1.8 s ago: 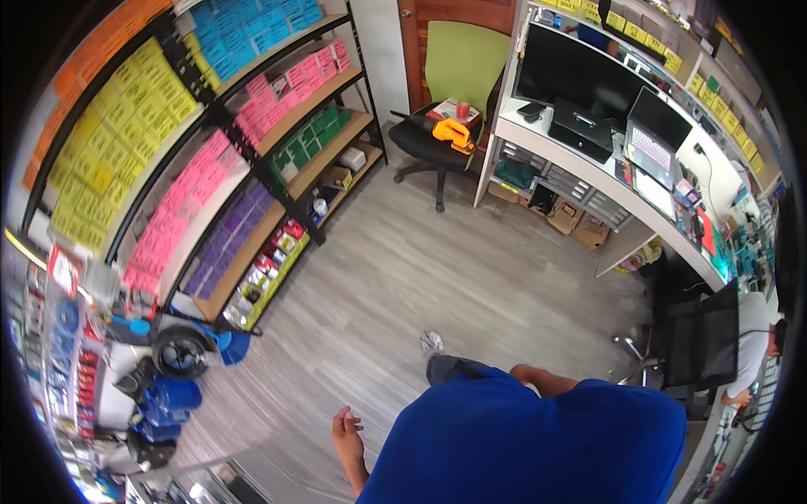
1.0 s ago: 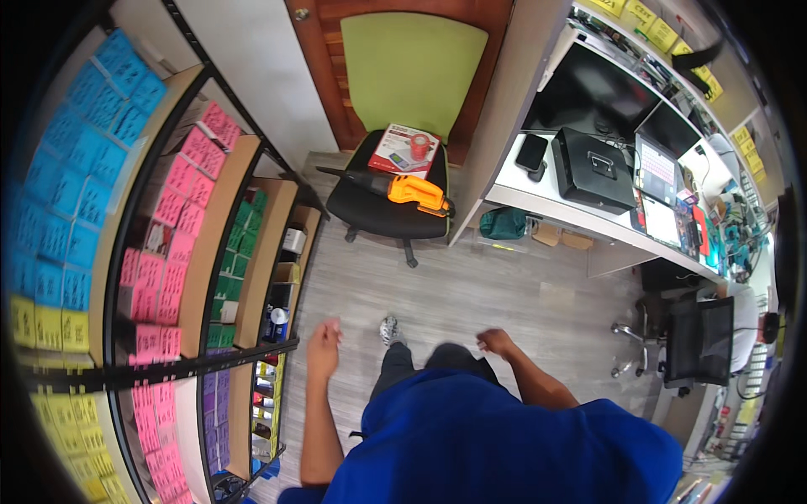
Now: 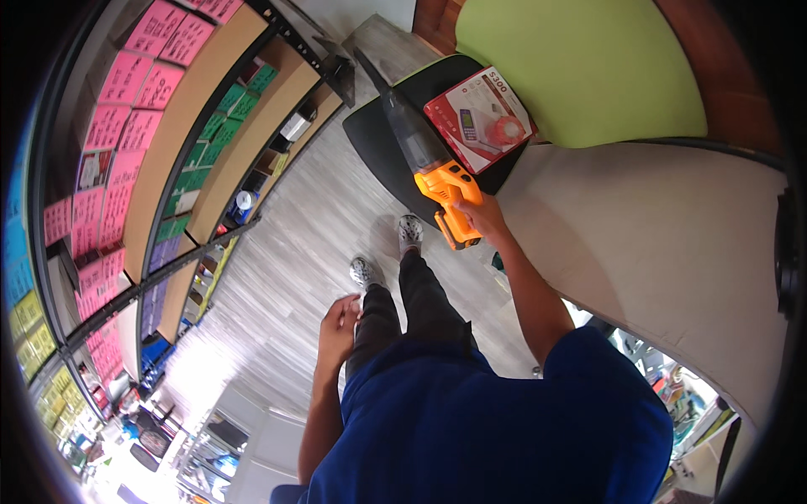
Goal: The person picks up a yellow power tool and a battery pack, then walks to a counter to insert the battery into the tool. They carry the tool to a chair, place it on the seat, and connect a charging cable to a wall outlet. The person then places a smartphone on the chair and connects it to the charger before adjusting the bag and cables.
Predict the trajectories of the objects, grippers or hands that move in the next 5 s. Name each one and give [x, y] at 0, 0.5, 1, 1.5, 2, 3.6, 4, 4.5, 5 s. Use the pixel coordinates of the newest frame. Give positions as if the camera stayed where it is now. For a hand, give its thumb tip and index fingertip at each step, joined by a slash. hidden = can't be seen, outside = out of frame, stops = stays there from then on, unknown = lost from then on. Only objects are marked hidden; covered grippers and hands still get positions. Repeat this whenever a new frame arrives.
yellow handheld vacuum with black nozzle: [439, 179] [361, 224] [292, 370] [240, 390] [207, 416] [448, 272] [435, 186] [443, 161] [439, 162]
yellow and black battery pack: [448, 231] [375, 294] [313, 376] [282, 385] [263, 399] [261, 392] [271, 348] [283, 344] [267, 364]
left hand: [355, 303]/[358, 296] [332, 308]/[381, 277] [265, 381]/[322, 375] [309, 421]/[260, 358] [306, 427]/[225, 363] [208, 442]/[231, 372] [221, 397]/[249, 320] [234, 384]/[250, 318] [237, 411]/[239, 349]
right hand: [456, 202]/[459, 203] [436, 249]/[444, 262] [345, 371]/[353, 374] [302, 435]/[288, 424] [299, 480]/[279, 467] [455, 311]/[455, 311] [442, 214]/[442, 211] [456, 179]/[470, 166] [450, 165]/[470, 146]

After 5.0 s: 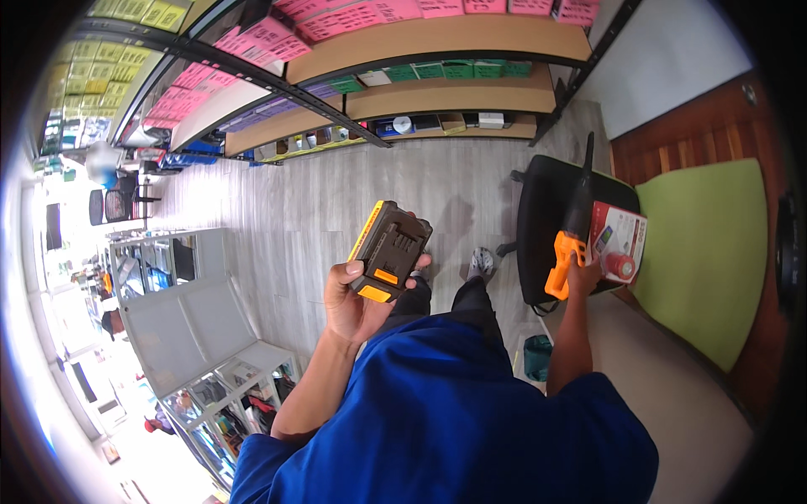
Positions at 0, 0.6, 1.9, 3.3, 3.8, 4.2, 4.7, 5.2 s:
yellow handheld vacuum with black nozzle: [570, 244] [296, 323] hidden hidden hidden hidden hidden hidden
yellow and black battery pack: [388, 251] [232, 261] [131, 279] [104, 269] [99, 271] [101, 276] stops
left hand: [355, 260]/[397, 218] [215, 264]/[257, 257] [133, 296]/[140, 282] [112, 296]/[106, 285] [112, 290]/[107, 282] [113, 287]/[108, 288] stops
right hand: [574, 254]/[594, 254] [212, 239]/[214, 222] [123, 270]/[129, 285] [99, 265]/[104, 274] [97, 273]/[99, 270] [103, 276]/[99, 279] stops

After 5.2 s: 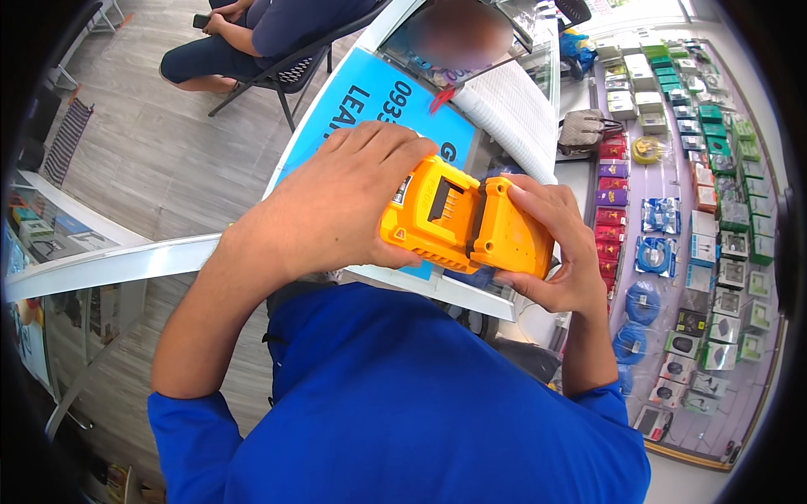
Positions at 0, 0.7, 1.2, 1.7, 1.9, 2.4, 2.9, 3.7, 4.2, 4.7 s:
yellow and black battery pack: [512, 229] [475, 212] [479, 213] [536, 181] [530, 188] [557, 210] [582, 223] [306, 430] hidden hidden
yellow battery charger with black cord: [435, 214] [414, 219] [422, 222] [621, 267] [651, 298] [694, 356] [711, 393] outside hidden hidden
left hand: [404, 245]/[430, 150] [407, 243]/[430, 147] [401, 247]/[440, 139] [508, 120]/[453, 92] [514, 120]/[471, 116] [575, 209]/[515, 149] [613, 242]/[544, 161] outside/[231, 436] unknown
right hand: [499, 277]/[509, 188] [463, 260]/[466, 161] [465, 261]/[474, 164] [568, 174]/[513, 120] [565, 173]/[495, 129] [607, 212]/[536, 140] [621, 248]/[568, 141] [399, 335]/[412, 288] outside outside

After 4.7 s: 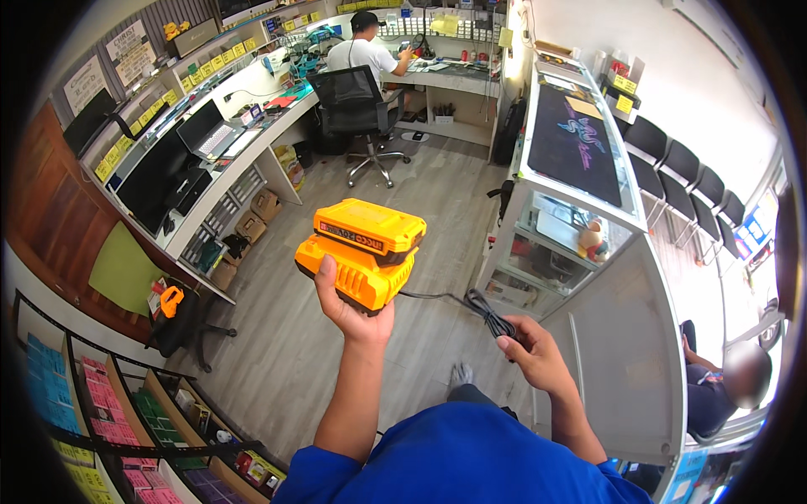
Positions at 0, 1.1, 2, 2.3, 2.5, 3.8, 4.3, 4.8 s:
yellow and black battery pack: [369, 228] [381, 103] [419, 62] [430, 56] [432, 58] [446, 54] [445, 53] [438, 46]
yellow battery charger with black cord: [356, 272] [373, 116] [409, 69] [420, 60] [423, 62] [419, 47] [425, 50] [427, 48]
left hand: [320, 260]/[337, 227] [360, 102]/[379, 105] [404, 61]/[414, 64] [418, 53]/[425, 57] [422, 55]/[427, 60] [412, 43]/[415, 46] [421, 45]/[422, 51] [426, 44]/[424, 48]
right hand: [499, 342]/[499, 326] [386, 110]/[386, 96] [424, 69]/[425, 60] [433, 62]/[436, 52] [434, 63]/[434, 54] [449, 49]/[445, 57] [447, 49]/[443, 56] [436, 44]/[439, 47]

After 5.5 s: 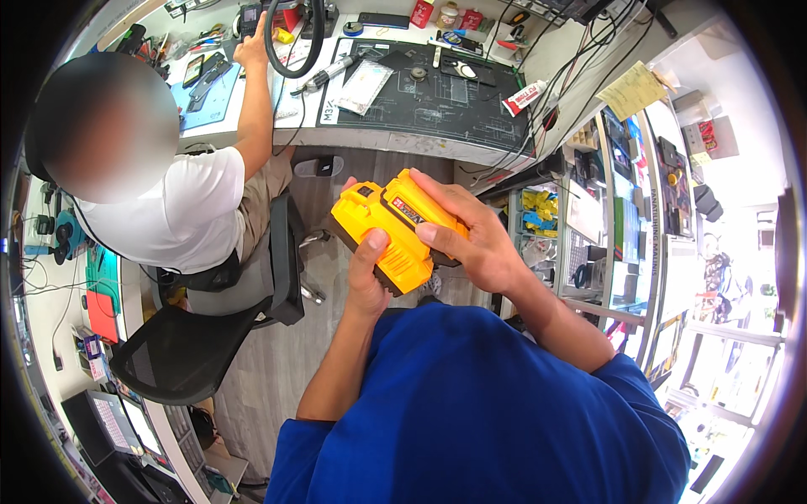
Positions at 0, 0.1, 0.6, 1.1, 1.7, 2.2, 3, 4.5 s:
yellow and black battery pack: [425, 214] [427, 211] [403, 213] [382, 169] [443, 199] [424, 244] [621, 303] outside
yellow battery charger with black cord: [381, 239] [386, 239] [381, 245] [379, 225] [399, 230] [360, 271] [610, 310] outside
left hand: [379, 232]/[362, 183] [382, 229]/[366, 184] [354, 223]/[381, 203] [318, 189]/[378, 156] [417, 234]/[359, 152] [342, 279]/[347, 184] [633, 303]/[636, 243] outside
right hand: [424, 229]/[417, 178] [424, 226]/[420, 177] [431, 202]/[414, 189] [460, 227]/[436, 208] [428, 204]/[428, 163] [488, 230]/[435, 187] [510, 301]/[478, 319] outside

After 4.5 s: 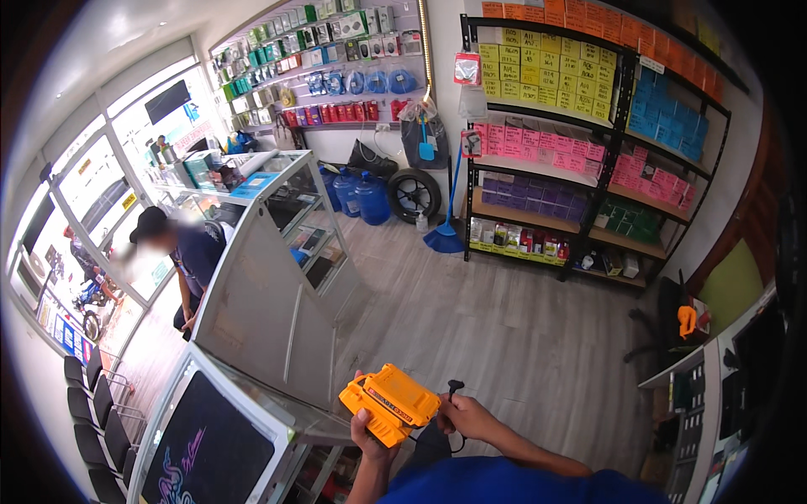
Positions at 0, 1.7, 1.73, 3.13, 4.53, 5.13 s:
yellow and black battery pack: [403, 394] [348, 126] [344, 128] [277, 141] [289, 154] [286, 155]
yellow battery charger with black cord: [376, 413] [341, 132] [336, 133] [271, 145] [284, 158] [282, 159]
left hand: [362, 411]/[363, 377] [331, 126]/[331, 136] [329, 128]/[328, 137] [272, 139]/[265, 149] [284, 151]/[283, 163] [281, 154]/[277, 166]
right hand: [437, 399]/[430, 411] [353, 125]/[349, 132] [348, 127]/[345, 134] [289, 140]/[288, 143] [292, 138]/[293, 140] [299, 146]/[297, 149]

